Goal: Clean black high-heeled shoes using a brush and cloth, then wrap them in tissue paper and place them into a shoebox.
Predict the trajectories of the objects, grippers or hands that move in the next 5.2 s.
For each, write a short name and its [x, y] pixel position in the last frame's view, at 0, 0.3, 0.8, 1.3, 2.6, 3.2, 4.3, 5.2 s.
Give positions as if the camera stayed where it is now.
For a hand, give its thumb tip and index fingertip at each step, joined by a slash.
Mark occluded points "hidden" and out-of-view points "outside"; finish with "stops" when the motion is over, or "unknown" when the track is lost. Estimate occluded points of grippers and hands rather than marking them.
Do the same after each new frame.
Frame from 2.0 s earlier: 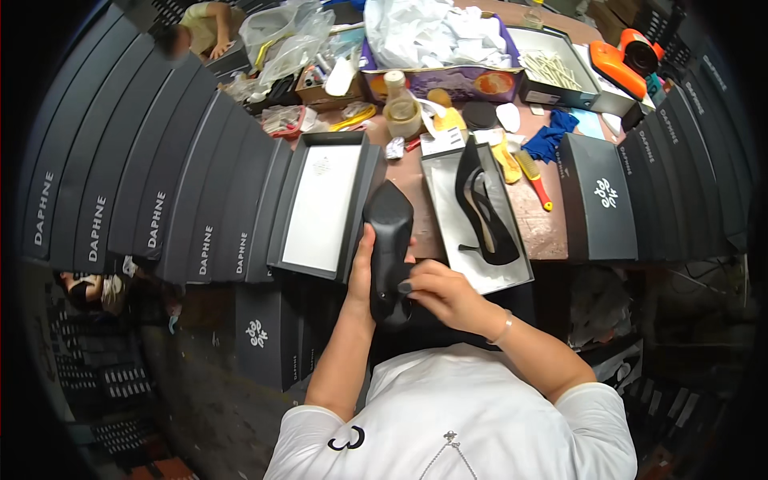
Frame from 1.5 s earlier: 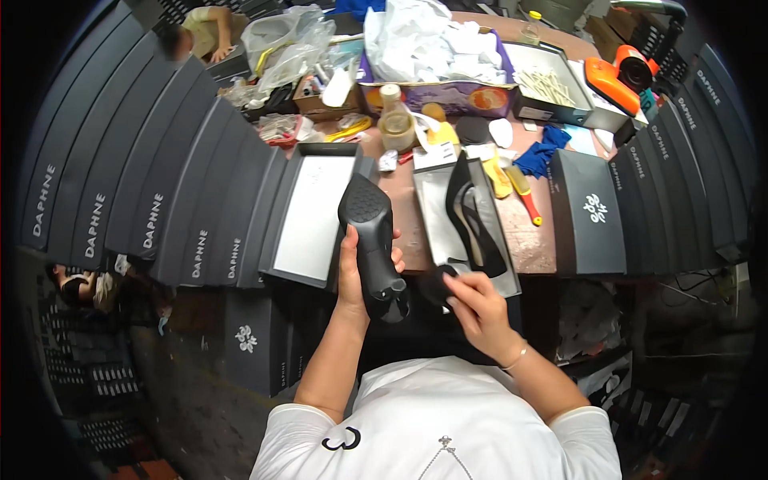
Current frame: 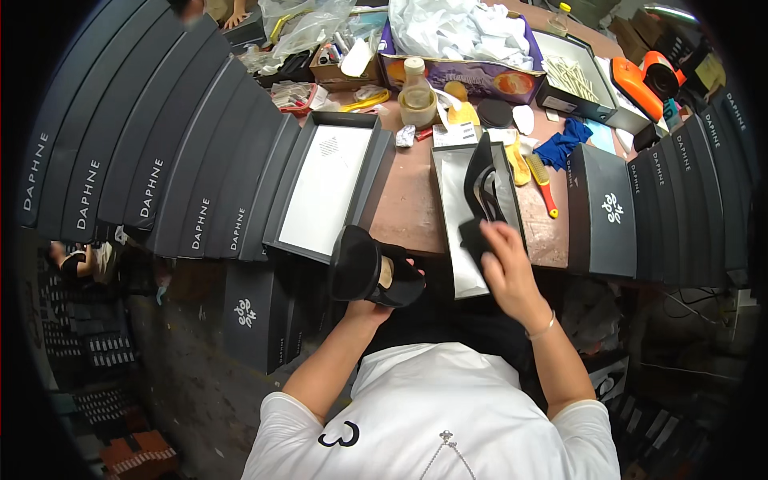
black high-heeled shoe: [376, 271] [442, 309] [383, 241] [411, 179] stops
black high-heeled shoe: [484, 192] [484, 192] [484, 192] [466, 175] [390, 262] [528, 219] [573, 195] [573, 195]
black cleaning cloth pad: [475, 241] [463, 259] [443, 288] [450, 255] [438, 308] [526, 161] stops
white tissue shoe bag: [457, 216] [457, 216] [457, 216] [457, 216] [457, 216] [457, 216] [469, 203] [484, 203]
left hand: [372, 253]/[399, 250] [397, 245]/[413, 244] [396, 233]/[418, 249] [416, 255]/[454, 270] [393, 236]/[420, 245] [491, 230]/[501, 248] [415, 227]/[420, 202] [461, 229]/[466, 218]
right hand: [480, 261]/[477, 228] [419, 300]/[415, 281] [468, 289]/[464, 270] [464, 267]/[469, 226] [463, 288]/[453, 277] [535, 257]/[546, 203] [417, 285]/[416, 271] [520, 188]/[518, 200]

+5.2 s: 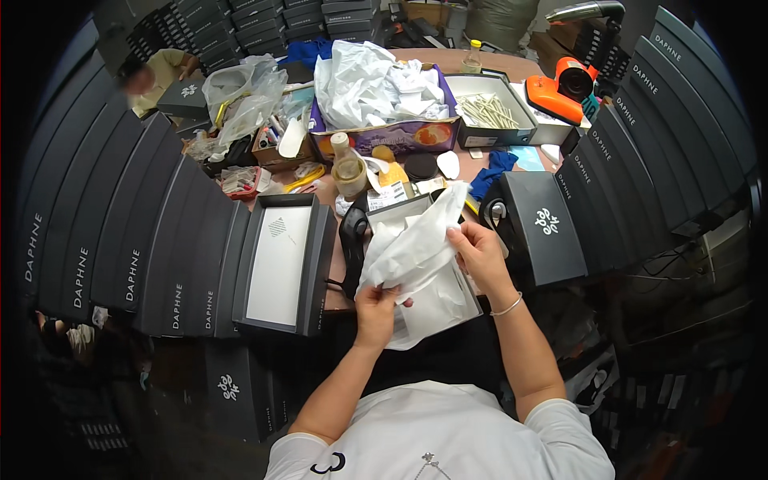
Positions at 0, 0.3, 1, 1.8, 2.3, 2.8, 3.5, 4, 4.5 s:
black high-heeled shoe: [496, 220] [496, 220] [496, 220] [483, 225] [481, 307] [486, 298] [502, 290] hidden hidden
white tissue shoe bag: [414, 254] [402, 264] [420, 251] [415, 275] [445, 242] [445, 262] [458, 240] [494, 231] [506, 251]
left hand: [402, 281]/[405, 270] [384, 279]/[389, 272] [384, 310]/[361, 279] [404, 225]/[405, 217] [417, 207]/[410, 211] [442, 260]/[445, 251] [469, 243]/[465, 235] [497, 320]/[516, 305] [467, 333]/[458, 289]
right hand: [447, 232]/[448, 243] [424, 274]/[423, 247] [441, 186]/[426, 204] [488, 277]/[497, 250] [539, 385]/[527, 339] [506, 324]/[499, 309] [553, 298]/[517, 299] [496, 285]/[499, 260] [480, 295]/[488, 261]

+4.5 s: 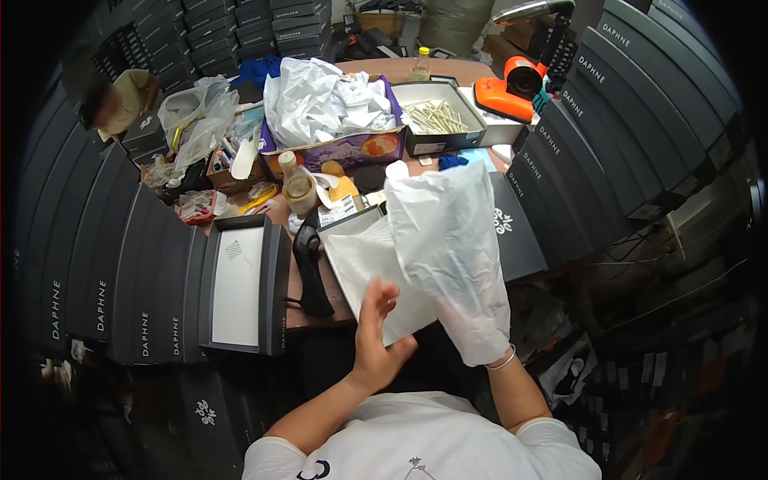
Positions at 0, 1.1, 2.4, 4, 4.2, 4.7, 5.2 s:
white tissue shoe bag: [451, 254] [473, 254] [509, 217] stops
white tissue shoe bag: [372, 264] [372, 264] [367, 277] [388, 177] [339, 236] [227, 307] [228, 313]
ribbed white foam wrapping sheet: hidden hidden [390, 289] [456, 243] [414, 241] [302, 296] [301, 298]
left hand: [420, 339]/[408, 296] [394, 310]/[386, 302] [368, 232]/[368, 224] [374, 178]/[370, 169] [316, 240]/[315, 233] [224, 329]/[211, 323] [231, 339]/[219, 333]
right hand: [434, 300]/[438, 266] [472, 291]/[463, 266] [386, 338]/[367, 329] [493, 241]/[489, 232] [420, 267]/[409, 251] [389, 291]/[383, 272] [403, 295]/[397, 273]

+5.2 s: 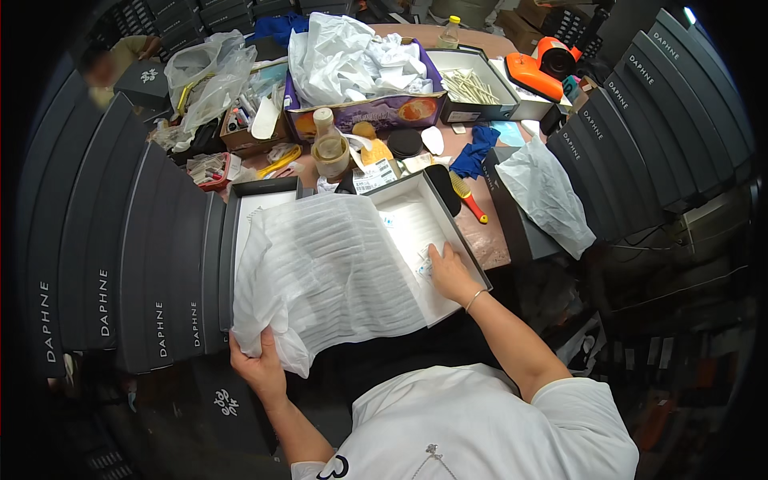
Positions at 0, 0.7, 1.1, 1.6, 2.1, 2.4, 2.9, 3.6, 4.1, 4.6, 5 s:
white tissue shoe bag: [546, 193] [546, 193] [546, 193] [546, 193] [546, 193] [546, 193] [546, 193] [546, 193] [546, 193] [540, 164] [436, 236]
white tissue shoe bag: [264, 294] [309, 302] [331, 305] [331, 302] [243, 360] [453, 252] [373, 248] [374, 249] [358, 246] [351, 236] [360, 244]
ribbed white foam wrapping sheet: [336, 270] [350, 255] [424, 246] [423, 245] [417, 251] [427, 212] [425, 236] [449, 236] [456, 232] stops
small white and blue packet: [425, 265] [425, 265] [449, 251] [472, 237] [489, 226] [472, 224] [469, 228] [441, 242] [413, 255] [413, 255] hidden
left hand: [265, 323]/[248, 317] [278, 298]/[241, 288] [311, 329]/[305, 319] [323, 324]/[318, 314] [241, 394]/[216, 374] [441, 270]/[432, 257] [355, 262]/[354, 252] [355, 261]/[355, 252] [329, 266]/[336, 252] [314, 259]/[319, 243] [371, 262]/[355, 237]
right hand: [438, 266]/[432, 243] [398, 261]/[400, 235] [470, 188]/[464, 182] [430, 262]/[421, 221] [445, 244]/[449, 232] [460, 248]/[465, 218] [479, 237]/[478, 221] [501, 223]/[507, 202] [530, 196]/[552, 177] [535, 205]/[525, 185] [431, 278]/[432, 226]

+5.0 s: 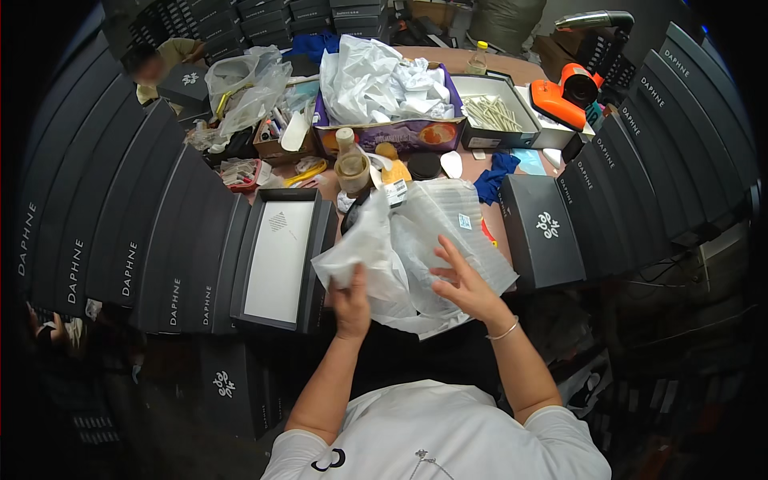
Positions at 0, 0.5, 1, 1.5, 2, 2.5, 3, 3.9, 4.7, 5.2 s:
black high-heeled shoe: [365, 225] [365, 225] [365, 225] [365, 225] [365, 225] [365, 225] [365, 225] [361, 248] [363, 255] [591, 246]
white tissue shoe bag: [364, 254] [496, 211] [503, 289] [499, 303] [525, 311] [488, 291] [373, 305] [315, 387] [297, 222] [256, 182]
ribbed white foam wrapping sheet: [450, 246] [450, 246] [441, 244] [455, 248] [440, 253] [468, 256] stops
left hand: [370, 271]/[360, 247] [414, 252]/[409, 229] [383, 299]/[380, 289] [388, 254]/[396, 243] [434, 300]/[421, 276] [397, 273]/[390, 237] [339, 288]/[363, 280] [275, 369]/[276, 369] [234, 208]/[229, 202] [226, 161]/[227, 156]
right hand: [427, 294]/[436, 246] [522, 219]/[513, 209] [444, 300]/[450, 279] [419, 290]/[419, 279] [486, 262]/[489, 248] [439, 255]/[434, 229] [401, 338]/[384, 273] [360, 277]/[374, 261] [378, 274]/[374, 253] [563, 331]/[572, 277]

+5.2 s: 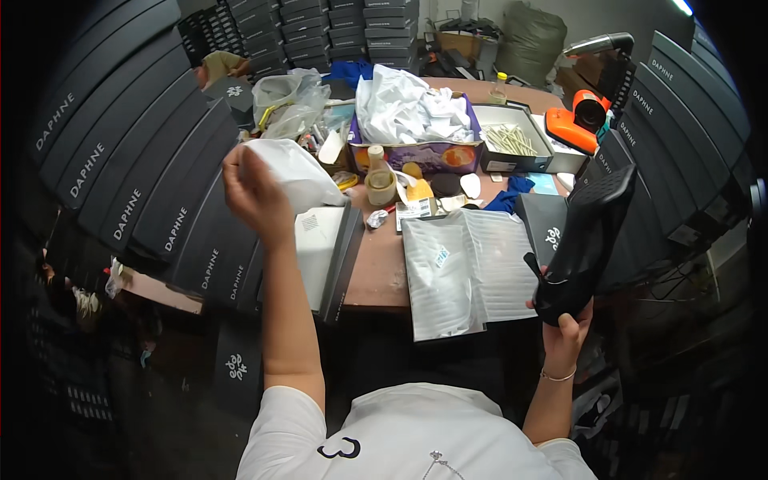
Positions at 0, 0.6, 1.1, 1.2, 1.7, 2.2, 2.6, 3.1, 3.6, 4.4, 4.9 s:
black high-heeled shoe: [583, 240] [419, 248] [405, 269] [427, 277] [441, 283] hidden hidden hidden hidden hidden hidden
white tissue shoe bag: [294, 175] [329, 205] [379, 192] [398, 214] [399, 213] [439, 254] [436, 272] [413, 237] [342, 242] [436, 258] [430, 287]
left hand: [271, 155]/[272, 152] [374, 183]/[370, 182] [368, 221]/[368, 214] [372, 241]/[375, 238] [400, 242]/[403, 236] [418, 340]/[432, 325] [336, 254]/[351, 253] [392, 310]/[408, 312] [344, 267]/[357, 262] [447, 267]/[439, 269] [426, 277]/[427, 283]
right hand: [560, 319]/[568, 271] [488, 306]/[441, 285] [462, 303]/[433, 284] [462, 292]/[435, 277] [502, 311]/[456, 289] [471, 270]/[454, 249] [443, 311]/[443, 286] [422, 301]/[430, 273] [348, 330]/[353, 296] [437, 301]/[454, 269] [477, 348]/[477, 354]

